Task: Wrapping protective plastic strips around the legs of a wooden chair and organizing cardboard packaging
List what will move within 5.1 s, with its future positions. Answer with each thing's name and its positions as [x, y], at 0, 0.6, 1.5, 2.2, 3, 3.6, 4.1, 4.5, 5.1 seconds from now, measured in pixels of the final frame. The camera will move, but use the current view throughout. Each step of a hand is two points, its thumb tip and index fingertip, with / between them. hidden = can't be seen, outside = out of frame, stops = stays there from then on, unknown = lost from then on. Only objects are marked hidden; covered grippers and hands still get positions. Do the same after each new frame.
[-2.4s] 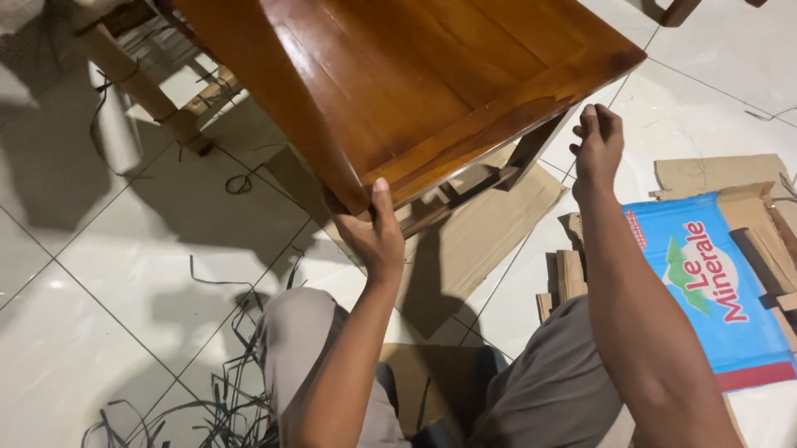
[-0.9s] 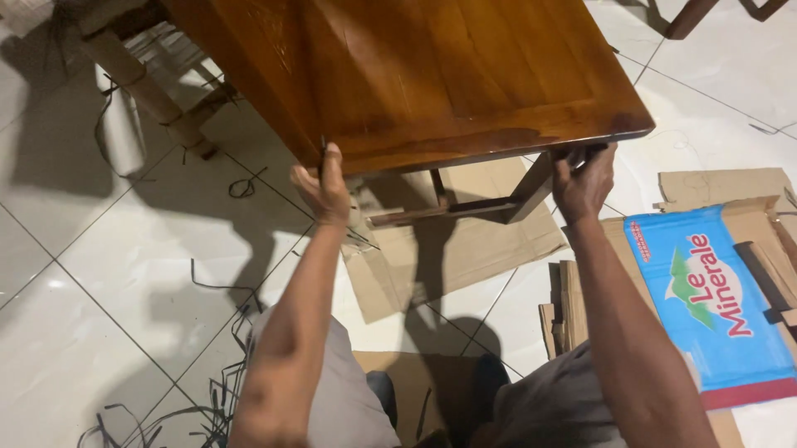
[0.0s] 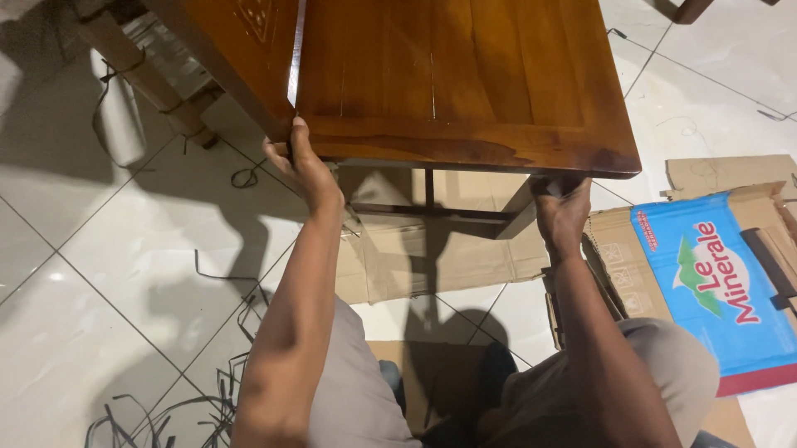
left hand: [299, 118]/[282, 125] [295, 121]/[279, 127] [476, 228]/[471, 210] [437, 300]/[411, 274] [402, 343]/[387, 331] [483, 319]/[476, 304] [514, 323]/[512, 309] [534, 320]/[537, 301] [584, 296]/[594, 291]
right hand: [538, 187]/[558, 175] [525, 207]/[550, 192] [482, 219]/[478, 201] [384, 277]/[380, 270] [383, 318]/[377, 311] [394, 322]/[392, 313] [433, 315]/[436, 307] [466, 312]/[471, 305] [527, 322]/[530, 321]

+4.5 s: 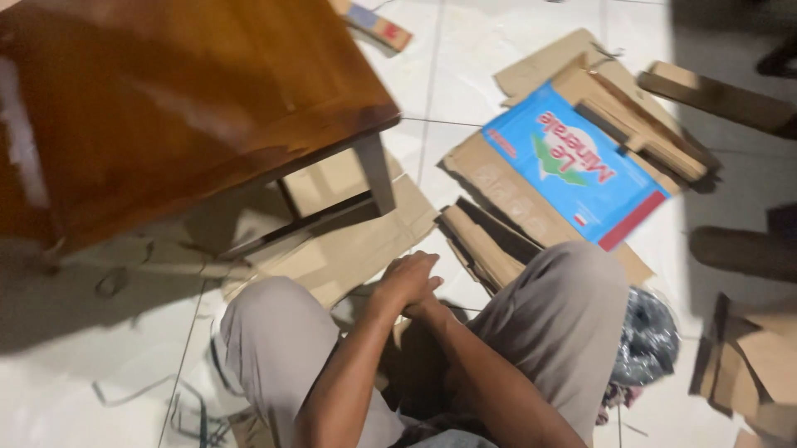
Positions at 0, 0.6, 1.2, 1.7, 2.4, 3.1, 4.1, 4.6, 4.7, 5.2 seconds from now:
folded cardboard strip with tab: [641, 139] [641, 139] [641, 139] [641, 139] [641, 139] [641, 139] [632, 149] [569, 161] [561, 172] [557, 179]
left hand: [436, 279]/[434, 259] [464, 240]/[471, 231] [462, 212]/[467, 209] [465, 212]/[470, 211] [491, 221]/[494, 220] [543, 198]/[549, 172] [578, 192]/[568, 158] [577, 185]/[560, 157] [576, 178]/[561, 157] [560, 172]/[554, 175]
right hand: [381, 298]/[385, 288] [437, 279]/[440, 276] [504, 228]/[501, 219] [627, 164]/[625, 155] [617, 200]/[618, 195] [627, 176]/[628, 168] [665, 160]/[682, 145] [592, 174]/[602, 164] [592, 179]/[594, 166] [600, 153]/[592, 161]

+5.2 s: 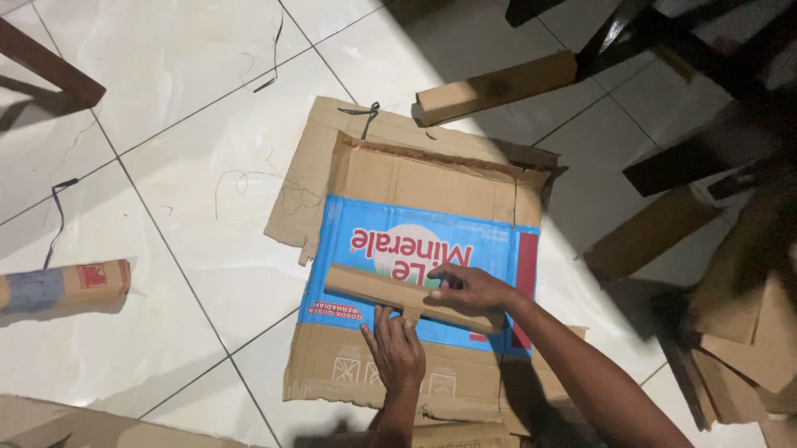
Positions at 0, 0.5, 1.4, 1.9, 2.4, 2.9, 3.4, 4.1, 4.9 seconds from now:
folded cardboard strip with tab: [413, 300] [412, 304] [411, 311] [411, 311] [400, 328] [387, 367] [368, 391] outside outside
plain folded cardboard sleeve: [496, 87] [496, 87] [496, 106] [424, 201] [405, 276] [402, 340] [397, 338] [431, 372] [431, 372]
left hand: [410, 324]/[406, 322] [408, 325]/[408, 328] [407, 332]/[407, 333] [403, 331]/[401, 331] [405, 362]/[402, 368] [392, 410]/[394, 407] [377, 431]/[377, 431] outside outside
right hand: [433, 294]/[432, 276] [420, 158]/[431, 132] [415, 183]/[433, 151] [442, 316]/[445, 285] [474, 400]/[455, 381] outside/[437, 415] outside/[401, 440] outside outside

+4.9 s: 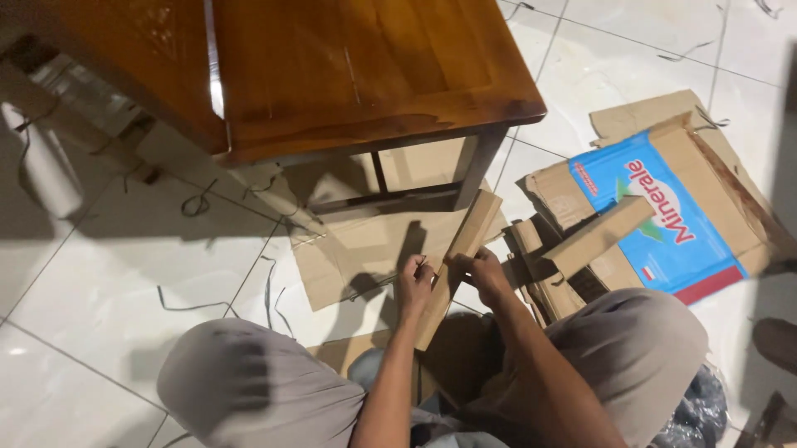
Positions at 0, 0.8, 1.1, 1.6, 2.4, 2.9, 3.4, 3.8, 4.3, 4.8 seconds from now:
folded cardboard strip with tab: [457, 268] [401, 242] [393, 248] [384, 227] [382, 212] stops
left hand: [429, 266]/[429, 265] [391, 264]/[381, 245] [378, 262]/[373, 244] [378, 223]/[370, 211] [375, 214]/[366, 225] [377, 220]/[363, 215] [333, 209]/[336, 220] [350, 217]/[348, 216] [327, 216]/[319, 230] [320, 225]/[308, 233]
right hand: [453, 259]/[460, 250] [404, 252]/[402, 241] [403, 251]/[405, 255] [397, 221]/[400, 229] [392, 234]/[399, 235] [406, 208]/[410, 206] [411, 212]/[414, 209] [407, 215]/[410, 208] stops

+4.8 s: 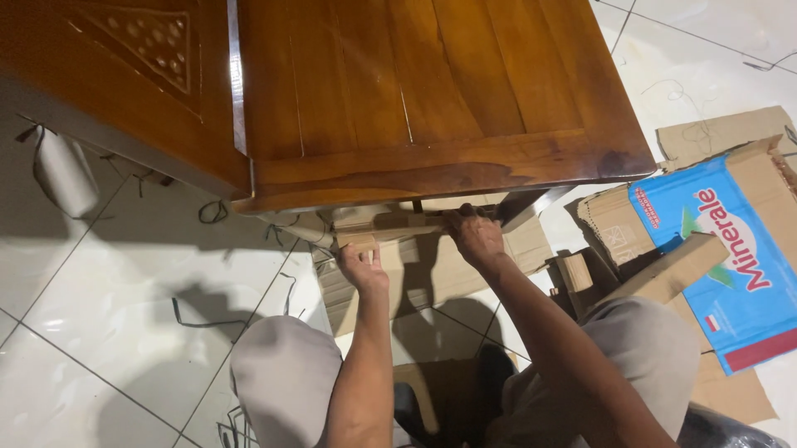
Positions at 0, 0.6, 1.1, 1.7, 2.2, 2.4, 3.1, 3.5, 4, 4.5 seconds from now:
glossy wooden chair: [426, 85] [426, 85] [426, 85] [426, 85] [426, 85] [426, 85] [426, 85] [426, 85] [426, 85] [423, 101]
folded cardboard strip with tab: [413, 225] [415, 225] [414, 225] [417, 225] [413, 227] [413, 226] [413, 229] [415, 232] [417, 229] [412, 244]
left hand: [349, 238]/[336, 243] [356, 245]/[338, 249] [358, 250]/[343, 249] [356, 240]/[344, 242] [353, 218]/[355, 228] [357, 221]/[360, 221] [366, 215]/[367, 218] [392, 229]/[379, 218] [374, 232]/[375, 228] [368, 226]/[365, 242]
right hand: [448, 229]/[446, 220] [447, 229]/[446, 222] [449, 230]/[447, 224] [447, 228]/[449, 222] [450, 232]/[456, 229] [448, 234]/[455, 231] [453, 240]/[459, 236] [447, 240]/[459, 236] [449, 233]/[458, 228] [438, 250]/[450, 245]

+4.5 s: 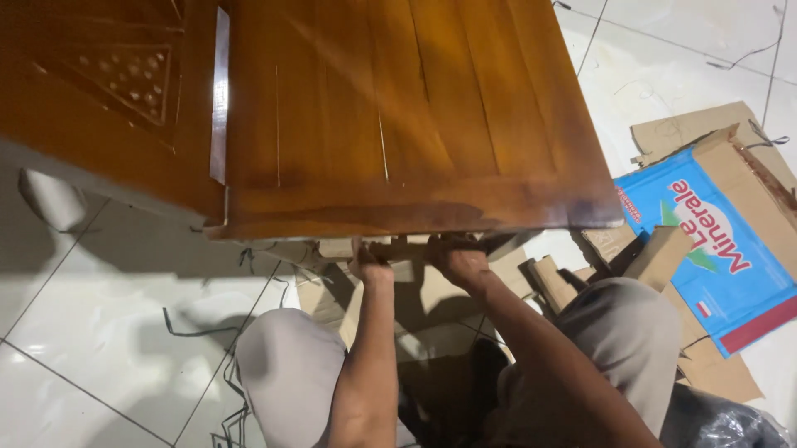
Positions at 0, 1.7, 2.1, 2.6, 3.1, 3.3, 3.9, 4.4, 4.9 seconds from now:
left hand: [357, 234]/[354, 250] [348, 251]/[354, 260] [428, 255]/[423, 257] [427, 254]/[420, 253] [427, 254]/[426, 252] [429, 254]/[427, 252] [437, 251]/[427, 253] [439, 275]/[430, 276] [395, 308]/[386, 308]
right hand: [427, 256]/[437, 250] [434, 264]/[435, 254] [436, 265]/[437, 255] [438, 267]/[438, 264] [444, 274]/[443, 262] [441, 279]/[440, 257] [439, 295]/[444, 283] [437, 313]/[440, 297] [399, 337]/[403, 326]

